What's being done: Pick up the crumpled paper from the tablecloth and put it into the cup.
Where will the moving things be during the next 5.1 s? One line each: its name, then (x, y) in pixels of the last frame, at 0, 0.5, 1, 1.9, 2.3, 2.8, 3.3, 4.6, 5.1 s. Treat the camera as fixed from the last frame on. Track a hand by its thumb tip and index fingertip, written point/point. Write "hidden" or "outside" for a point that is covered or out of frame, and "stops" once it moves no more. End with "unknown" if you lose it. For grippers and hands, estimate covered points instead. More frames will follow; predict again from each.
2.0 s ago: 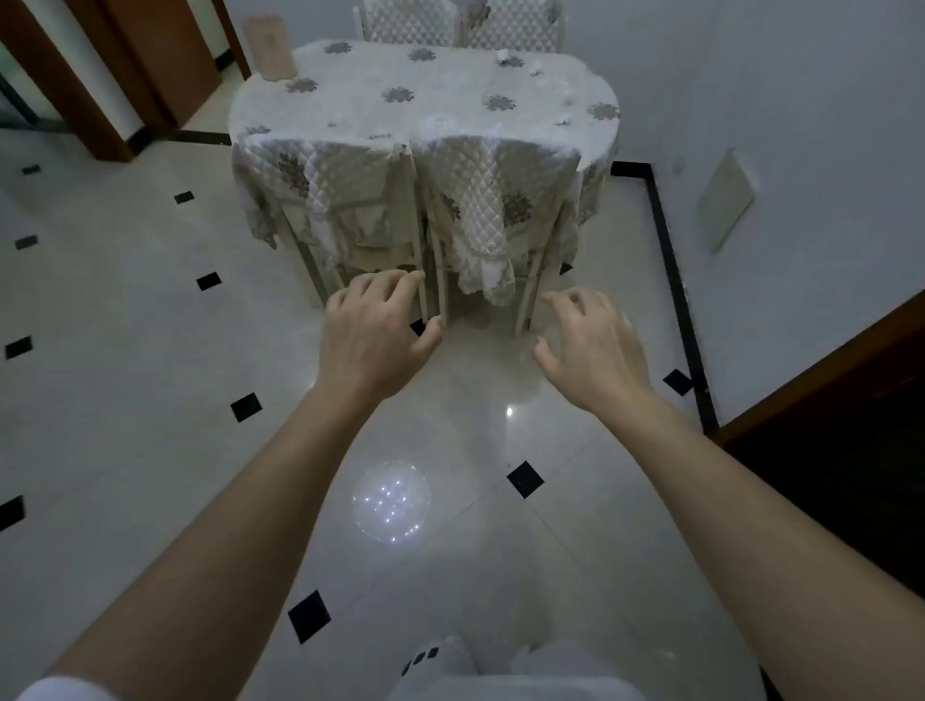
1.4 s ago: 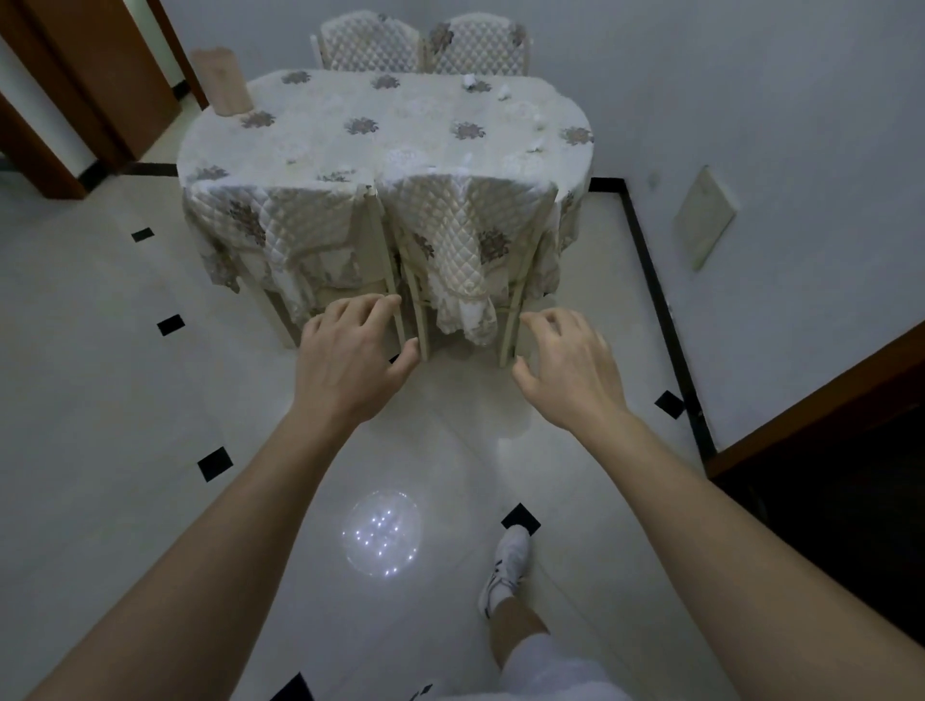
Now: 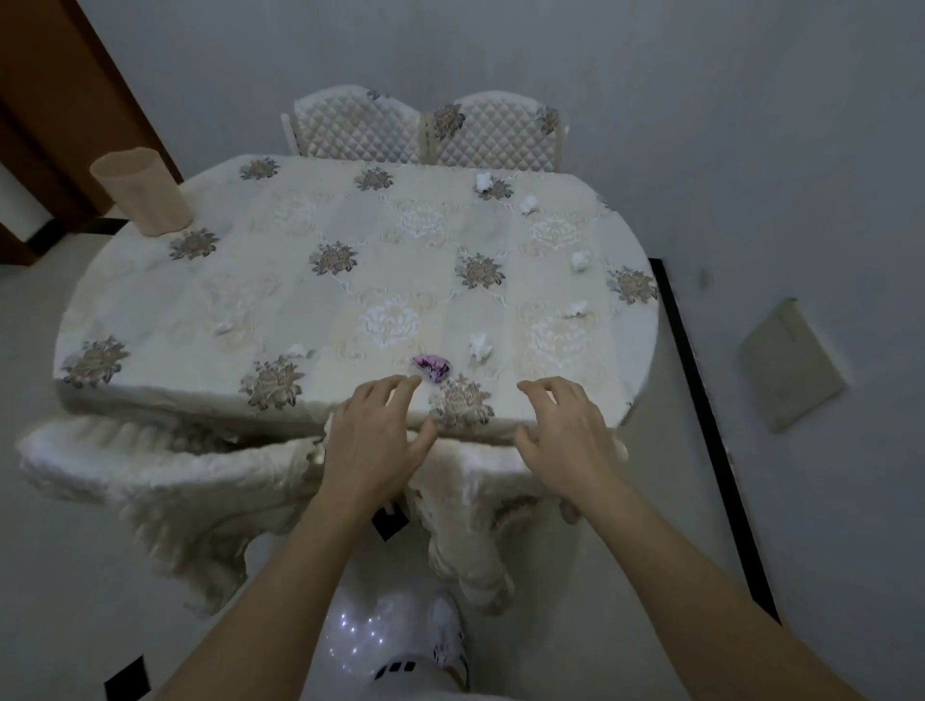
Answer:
purple crumpled paper: (432, 367) (432, 367) (432, 367) (432, 352) (422, 304) (408, 288) (310, 348) outside outside
white crumpled paper ball: (480, 347) (480, 347) (480, 347) (475, 335) (479, 288) (471, 271) (396, 317) outside outside
left hand: (428, 422)/(413, 383) (423, 359)/(408, 332) (434, 361)/(416, 342) (430, 352)/(429, 358) (423, 303)/(422, 315) (405, 291)/(405, 307) (309, 353)/(315, 357) outside outside
right hand: (527, 428)/(525, 392) (513, 365)/(514, 342) (487, 346)/(490, 322) (469, 336)/(475, 340) (469, 288)/(477, 296) (461, 274)/(468, 282) (385, 325)/(397, 332) outside outside

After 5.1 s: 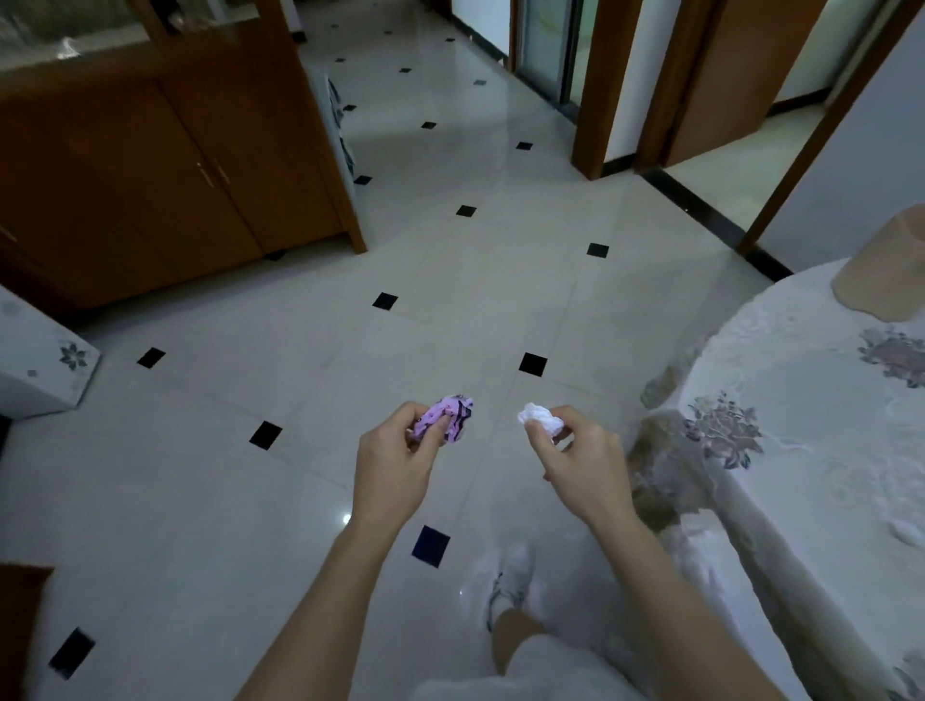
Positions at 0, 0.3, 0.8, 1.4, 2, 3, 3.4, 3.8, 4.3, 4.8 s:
purple crumpled paper: (444, 418) (487, 308) (536, 242) (596, 143) (725, 124) outside outside outside (912, 264) (912, 264)
white crumpled paper ball: (541, 419) (587, 298) (623, 230) (668, 130) (791, 107) outside outside outside outside outside
left hand: (442, 419)/(434, 439) (493, 286)/(486, 302) (547, 206)/(541, 218) (603, 99)/(596, 108) (740, 80)/(730, 86) outside outside outside outside outside
right hand: (536, 422)/(546, 446) (583, 297)/(592, 318) (618, 225)/(621, 242) (663, 120)/(662, 143) (786, 99)/(780, 118) outside outside outside outside outside

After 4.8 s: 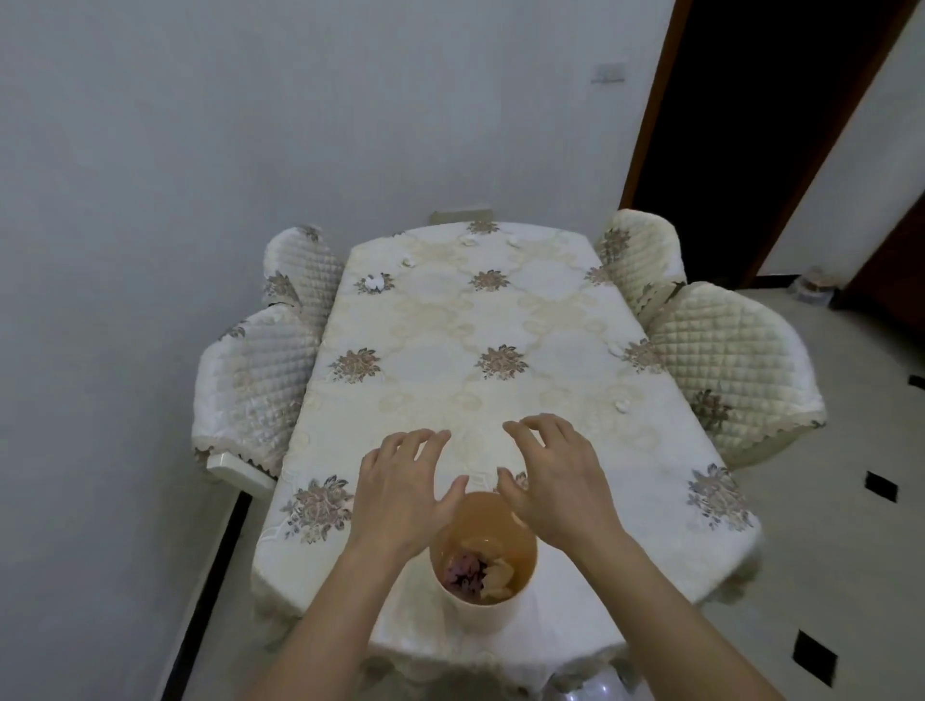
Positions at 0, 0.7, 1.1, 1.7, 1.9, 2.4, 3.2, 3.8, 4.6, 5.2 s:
left hand: (464, 474)/(445, 432) (660, 545)/(659, 490) (818, 630)/(818, 570) outside outside outside outside/(923, 271) (871, 253)/(842, 247) (721, 336)/(703, 338) (667, 385)/(650, 398)
right hand: (504, 474)/(512, 432) (787, 630)/(826, 596) outside outside outside outside outside (885, 258)/(866, 248) (709, 278)/(689, 273) (637, 327)/(620, 327)

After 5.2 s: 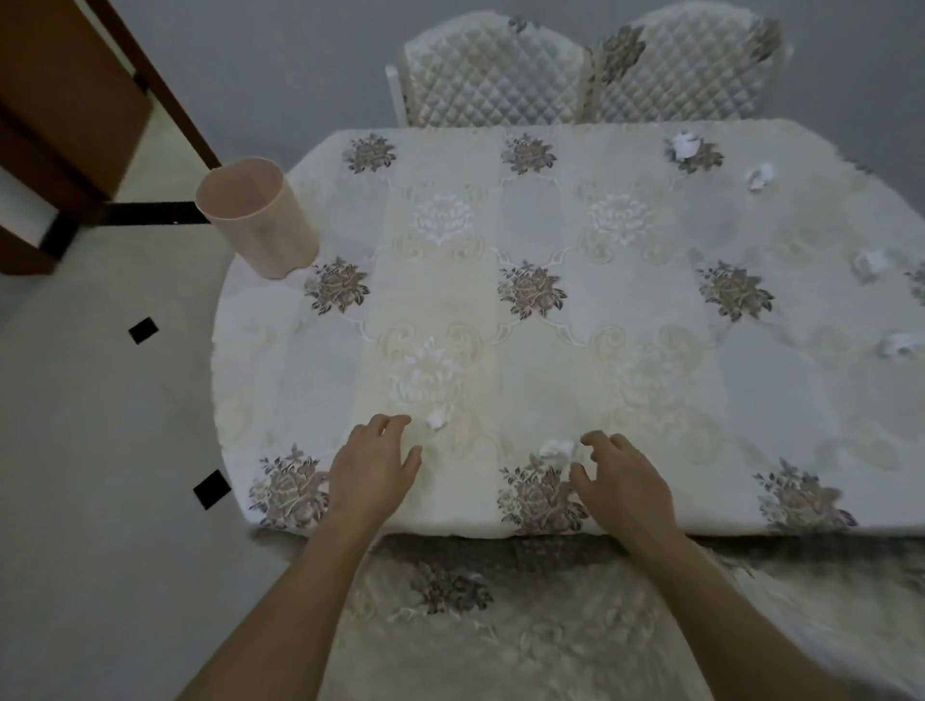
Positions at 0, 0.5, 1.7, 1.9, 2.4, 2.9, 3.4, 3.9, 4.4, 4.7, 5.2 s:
small white paper scrap: (437, 418) (445, 418) (431, 443) (444, 425) (446, 411) (303, 504) outside outside outside outside outside
small white paper scrap: (556, 451) (555, 445) (570, 455) (575, 433) (587, 411) (452, 442) (162, 578) outside outside outside outside
left hand: (417, 446)/(406, 419) (439, 423)/(440, 396) (440, 448)/(441, 438) (453, 428)/(454, 422) (461, 416)/(463, 419) (321, 500)/(323, 512) outside outside outside outside outside
right hand: (572, 463)/(579, 442) (537, 441)/(566, 439) (563, 456)/(567, 458) (568, 437)/(572, 436) (582, 417)/(586, 420) (445, 450)/(449, 454) (144, 593)/(150, 596) outside outside outside outside

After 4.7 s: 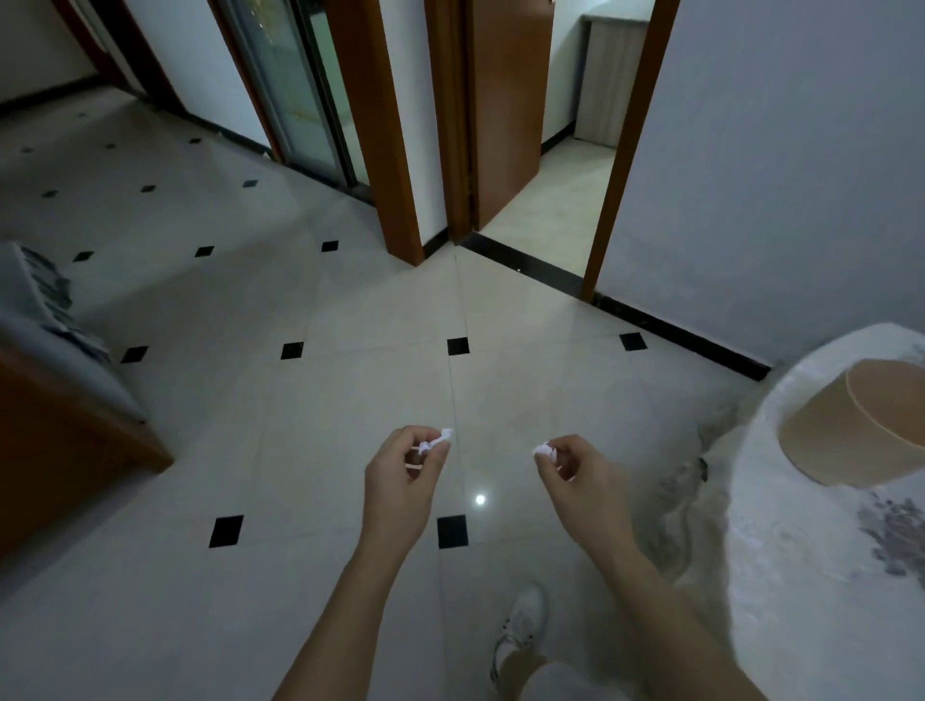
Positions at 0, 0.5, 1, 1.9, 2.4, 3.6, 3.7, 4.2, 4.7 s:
small white paper scrap: (434, 441) (528, 264) (613, 176) (886, 265) outside hidden hidden hidden hidden
small white paper scrap: (545, 452) (611, 293) (673, 204) outside outside hidden hidden hidden hidden
left hand: (444, 442)/(445, 455) (536, 267)/(539, 269) (620, 178)/(621, 180) (890, 276)/(885, 275) outside outside outside outside outside
right hand: (540, 454)/(545, 464) (608, 292)/(610, 300) (668, 207)/(669, 210) outside/(917, 344) outside outside outside (923, 600)/outside outside

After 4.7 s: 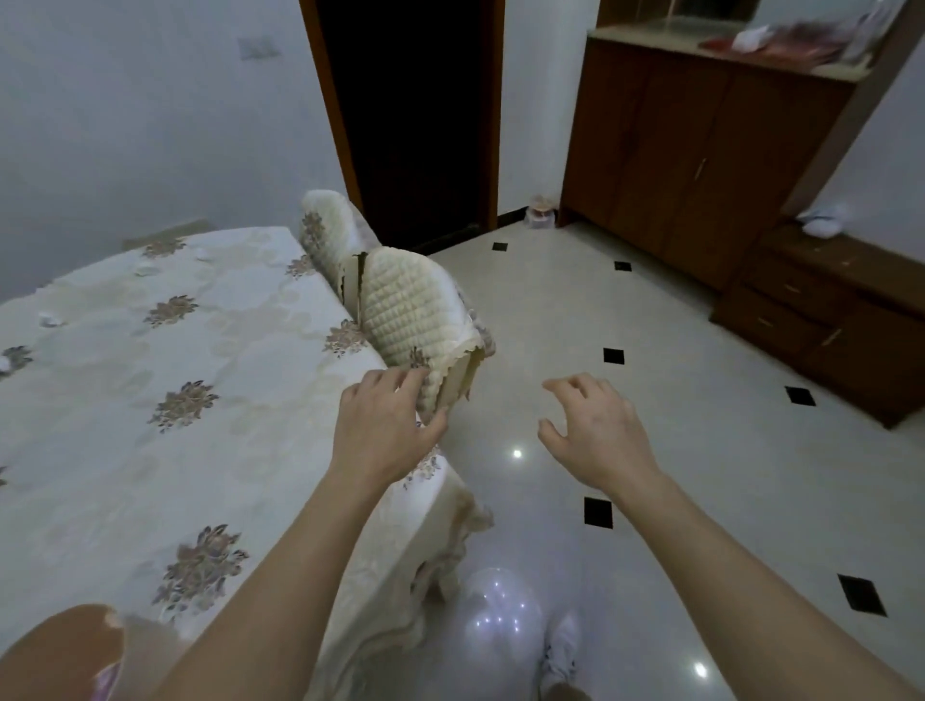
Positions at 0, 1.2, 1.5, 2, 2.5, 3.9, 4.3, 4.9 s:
left hand: (443, 410)/(422, 375) (485, 207)/(468, 199) (473, 177)/(458, 171) (464, 146)/(448, 144) (430, 134)/(414, 134) (238, 136)/(221, 140) (195, 142)/(178, 147) (130, 182)/(114, 193)
right hand: (544, 423)/(550, 388) (542, 206)/(538, 196) (526, 180)/(523, 172) (502, 145)/(497, 141) (456, 126)/(449, 122) (258, 129)/(247, 129) (205, 134)/(194, 136) (128, 176)/(113, 182)

